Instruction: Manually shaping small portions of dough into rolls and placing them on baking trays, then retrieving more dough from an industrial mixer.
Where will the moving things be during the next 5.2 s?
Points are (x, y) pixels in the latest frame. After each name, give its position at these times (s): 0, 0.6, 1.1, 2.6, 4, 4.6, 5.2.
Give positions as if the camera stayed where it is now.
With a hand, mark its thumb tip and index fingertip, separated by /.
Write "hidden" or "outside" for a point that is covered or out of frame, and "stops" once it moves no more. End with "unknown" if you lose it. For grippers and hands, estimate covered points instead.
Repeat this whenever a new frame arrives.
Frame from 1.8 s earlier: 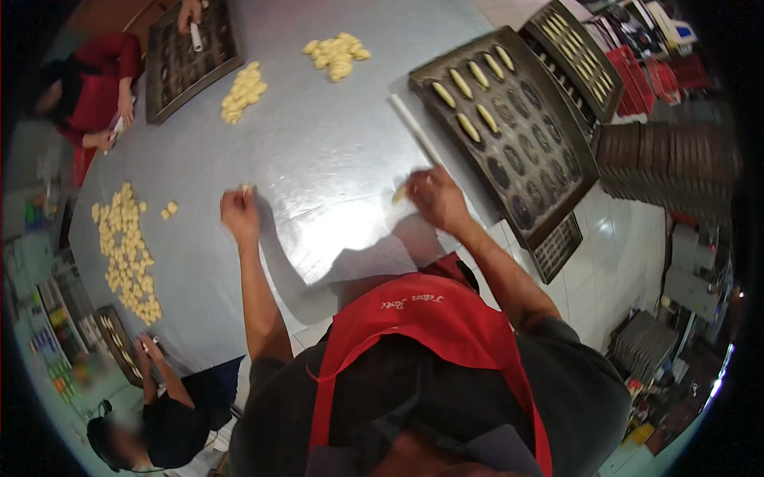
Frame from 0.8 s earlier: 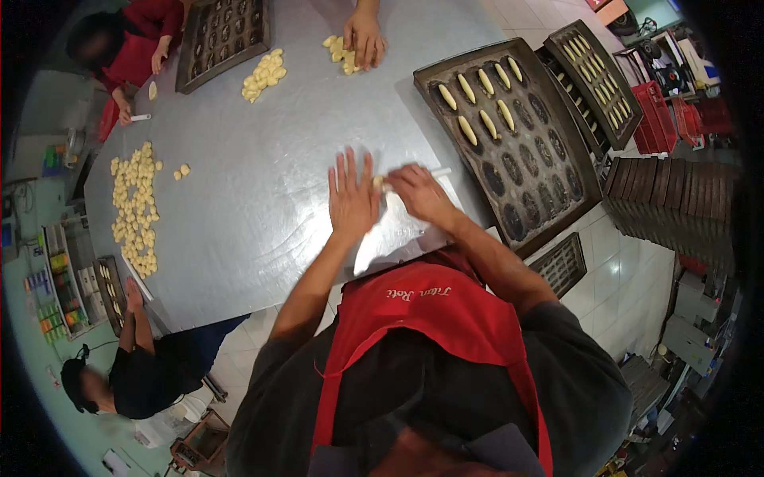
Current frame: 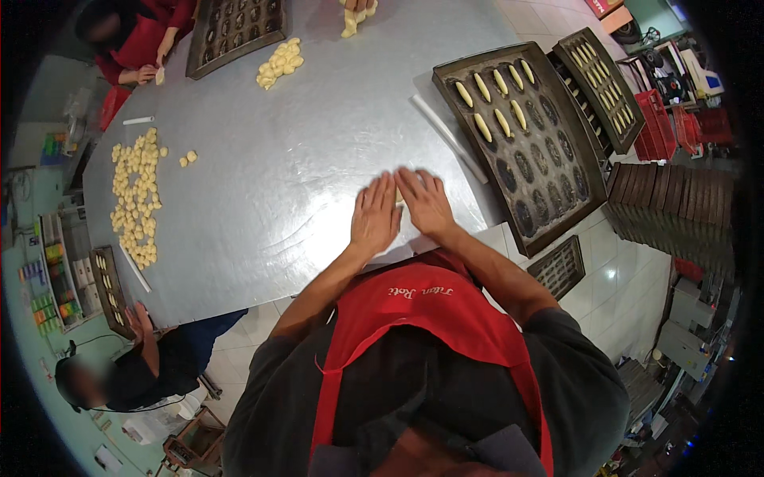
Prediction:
white rolling pin: (451, 138) (451, 138) (451, 138) (412, 199) (461, 130) (461, 130) (440, 146)
piece of yellow dough: (398, 200) (403, 205) (407, 209) (538, 106) stops
piece of yellow dough: hidden hidden (256, 88) (395, 191) (383, 207) (592, 88) (551, 103)
piece of yellow dough: hidden hidden (269, 87) (277, 209) (283, 214) (313, 211) (386, 184)
left hand: (399, 209)/(391, 178) (278, 131)/(270, 120) (262, 91)/(252, 91) (381, 199)/(374, 167) (291, 213)/(285, 204) (319, 209)/(314, 203) (393, 203)/(389, 183)
right hand: (408, 202)/(401, 177) (381, 206)/(384, 168) (421, 215)/(416, 199) (403, 209)/(408, 185) (389, 211)/(387, 186) (572, 90)/(577, 83) (435, 166)/(445, 144)

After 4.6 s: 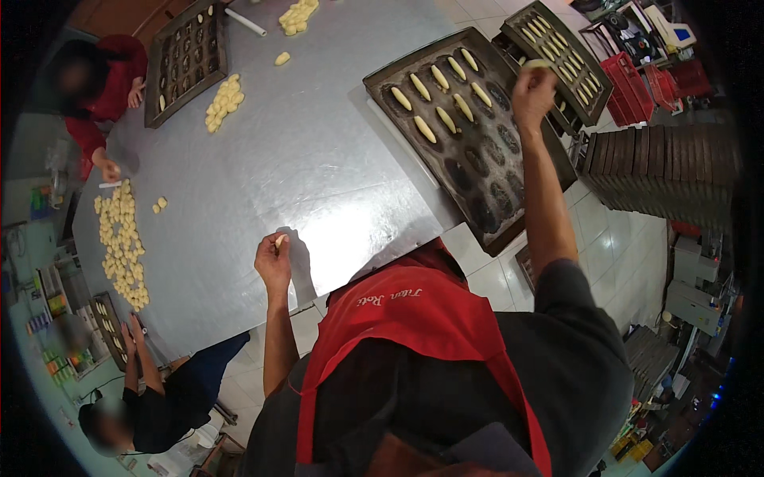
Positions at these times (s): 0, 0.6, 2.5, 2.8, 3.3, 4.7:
white rolling pin: (394, 135) (383, 161) (392, 149) stops
piece of yellow dough: (537, 64) (491, 93) stops
piece of yellow dough: (281, 241) (339, 206) hidden (345, 213) (444, 170) (450, 175)
piece of yellow dough: hidden hidden (220, 125) (209, 190) (278, 227) (352, 226)
left hand: (286, 238)/(282, 233) (353, 222)/(346, 203) (232, 132)/(225, 123) (214, 184)/(203, 184) (285, 226)/(279, 215) (372, 254)/(360, 228)
right hand: (518, 71)/(523, 63) (390, 178)/(396, 154) (337, 219)/(335, 190) (382, 222)/(377, 209) (451, 176)/(453, 157) (383, 240)/(368, 219)

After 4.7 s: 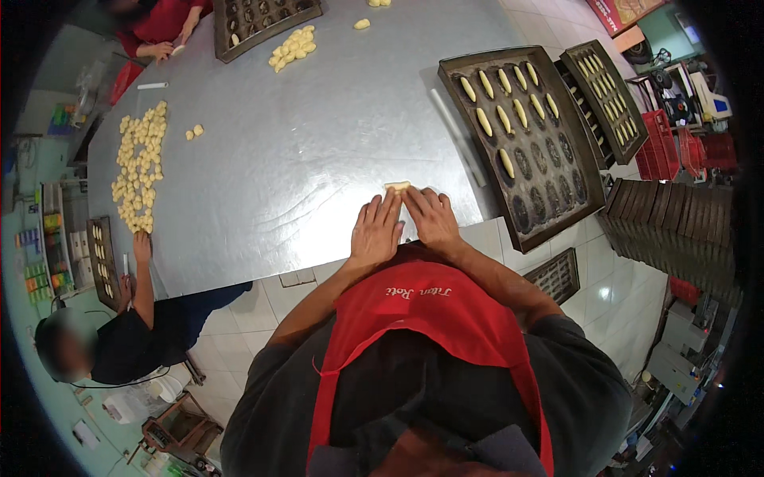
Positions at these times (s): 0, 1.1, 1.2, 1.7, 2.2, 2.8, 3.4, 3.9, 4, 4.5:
white rolling pin: (458, 137) (458, 137) (458, 137) (454, 115) (414, 159) (471, 121) stops
piece of yellow dough: (396, 187) (427, 176) (472, 134) (539, 153) stops
piece of yellow dough: hidden (252, 102) (246, 133) (374, 164) (402, 170) (407, 169) (408, 183) (408, 194) (405, 191) (542, 145)
piece of yellow dough: hidden hidden hidden hidden hidden hidden hidden (311, 63) (290, 85) (267, 177)
left hand: (401, 224)/(397, 195) (259, 105)/(248, 101) (248, 135)/(241, 133) (369, 171)/(361, 155) (384, 149)/(374, 118) (399, 176)/(393, 151) (317, 155)/(311, 144) (308, 68)/(306, 62) (283, 90)/(282, 84) (254, 182)/(256, 177)
right hand: (416, 214)/(406, 188) (440, 192)/(438, 179) (482, 156)/(486, 144) (441, 145)/(447, 122) (404, 163)/(400, 143) (417, 172)/(408, 151) (387, 222)/(395, 182) (423, 216)/(423, 195) (427, 209)/(425, 195) (543, 168)/(547, 158)

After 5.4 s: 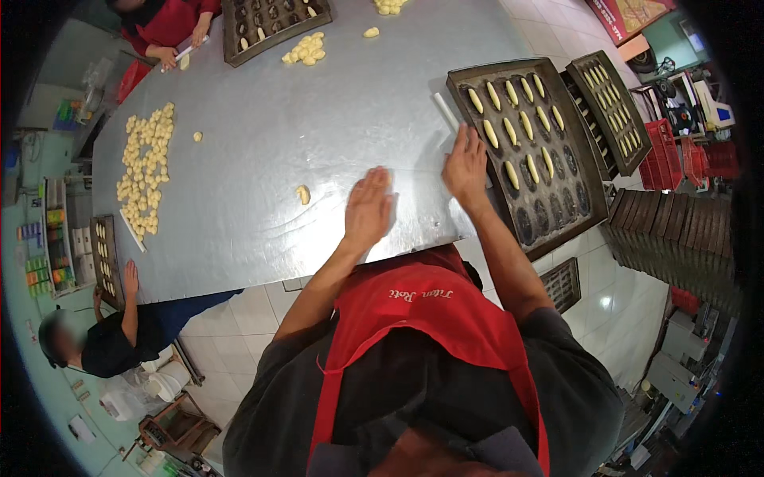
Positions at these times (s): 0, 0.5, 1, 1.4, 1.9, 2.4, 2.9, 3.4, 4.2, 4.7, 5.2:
white rolling pin: (460, 134) (406, 163) (463, 139) (463, 139) (463, 139) (463, 139) (463, 139) (463, 139) (429, 140) (407, 188) (449, 139)
piece of yellow dough: (334, 178) (388, 175) (399, 178) (381, 188) (412, 171) (447, 151) (553, 143) (560, 156) stops
piece of yellow dough: (303, 194) (303, 194) (303, 194) (303, 194) (305, 197) (305, 209) (323, 206) (331, 206) (385, 181) (389, 180) (397, 195)
left hand: (390, 196)/(384, 172) (376, 139)/(364, 108) (399, 188)/(393, 166) (396, 214)/(394, 194) (316, 203)/(312, 186) (309, 208)/(299, 209) (325, 207)/(316, 197) (332, 208)/(322, 196) (384, 202)/(385, 183) (379, 191)/(371, 161) (390, 197)/(390, 170)
right hand: (442, 153)/(457, 121) (404, 162)/(400, 144) (426, 167)/(421, 150) (398, 183)/(395, 169) (355, 167)/(367, 131) (449, 163)/(451, 155) (538, 152)/(543, 148) (515, 157)/(520, 150) (422, 154)/(428, 133) (400, 203)/(405, 181) (410, 193)/(396, 170)

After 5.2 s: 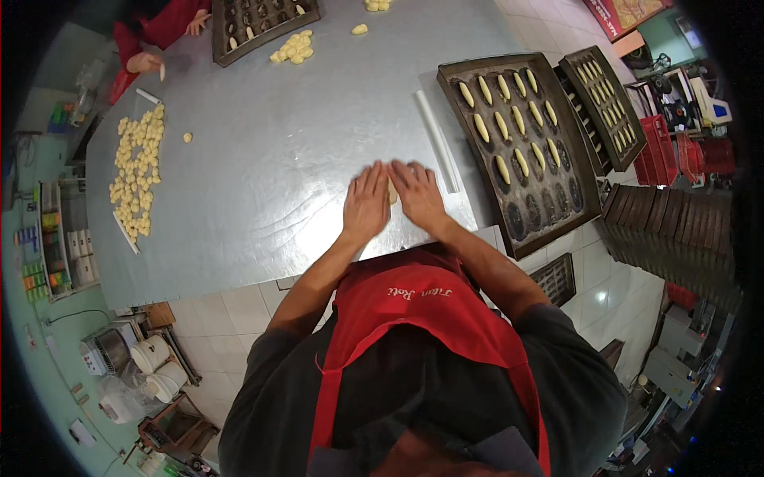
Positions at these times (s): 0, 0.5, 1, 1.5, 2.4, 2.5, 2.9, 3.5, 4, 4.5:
white rolling pin: (438, 141) (438, 141) (438, 141) (438, 141) (428, 187) (408, 193) (413, 218) (455, 150) stops
piece of yellow dough: (392, 191) (388, 202) (384, 214) (539, 132) (570, 156) stops
piece of yellow dough: hidden hidden (286, 58) (214, 198) (387, 190) (386, 189) (393, 190) (398, 204) (396, 208) (394, 213)
left hand: (385, 193)/(384, 165) (321, 175)/(317, 162) (290, 61)/(282, 57) (217, 193)/(211, 191) (384, 210)/(382, 182) (380, 193)/(371, 160) (391, 229)/(388, 198) (395, 241)/(397, 214) (297, 141)/(291, 130) (284, 69)/(277, 65)
right hand: (404, 189)/(391, 166) (370, 213)/(378, 176) (382, 226)/(388, 193) (545, 141)/(551, 134) (422, 188)/(418, 173) (408, 198)/(401, 181) (414, 218)/(414, 200) (416, 215)/(407, 207) (375, 188)/(381, 157) (409, 227)/(408, 213)

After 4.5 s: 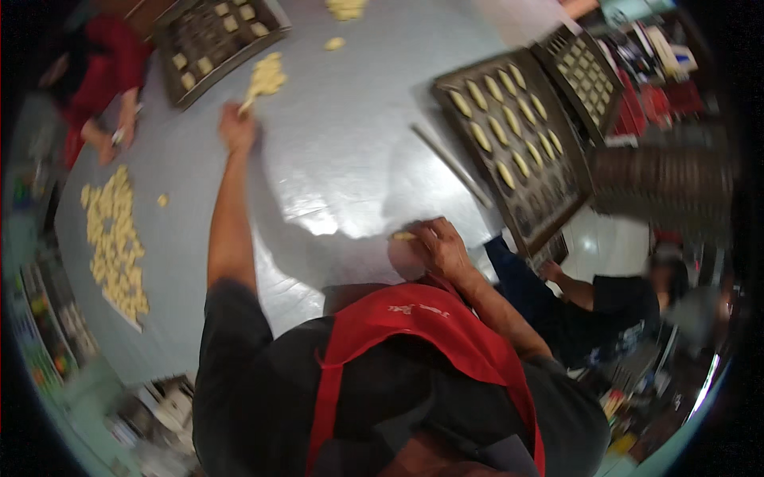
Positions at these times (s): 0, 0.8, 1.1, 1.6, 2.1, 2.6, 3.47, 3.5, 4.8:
white rolling pin: (452, 165) (452, 165) (452, 165) (436, 167) (396, 214) (423, 160) (423, 160) (423, 160) (414, 155)
piece of yellow dough: (405, 236) (522, 217) stops
piece of yellow dough: (246, 105) (365, 226) (321, 264) (374, 206) (371, 204) (372, 205) hidden hidden (527, 191)
piece of yellow dough: hidden (379, 232) (422, 195) (304, 181) (304, 181) (304, 181) (303, 168) (306, 166) (401, 210)
left hand: (248, 107)/(240, 105) (360, 222)/(355, 195) (321, 257)/(320, 245) (377, 218)/(374, 206) (361, 204)/(345, 178) (371, 210)/(355, 190) (307, 166)/(300, 161) (311, 161)/(303, 156) (388, 211)/(383, 194)
right hand: (419, 243)/(416, 231) (374, 208)/(366, 204) (411, 174)/(406, 169) (431, 166)/(437, 149) (388, 210)/(382, 193) (385, 198)/(366, 183) (347, 212)/(345, 180) (349, 217)/(347, 186) (410, 161)/(409, 144)

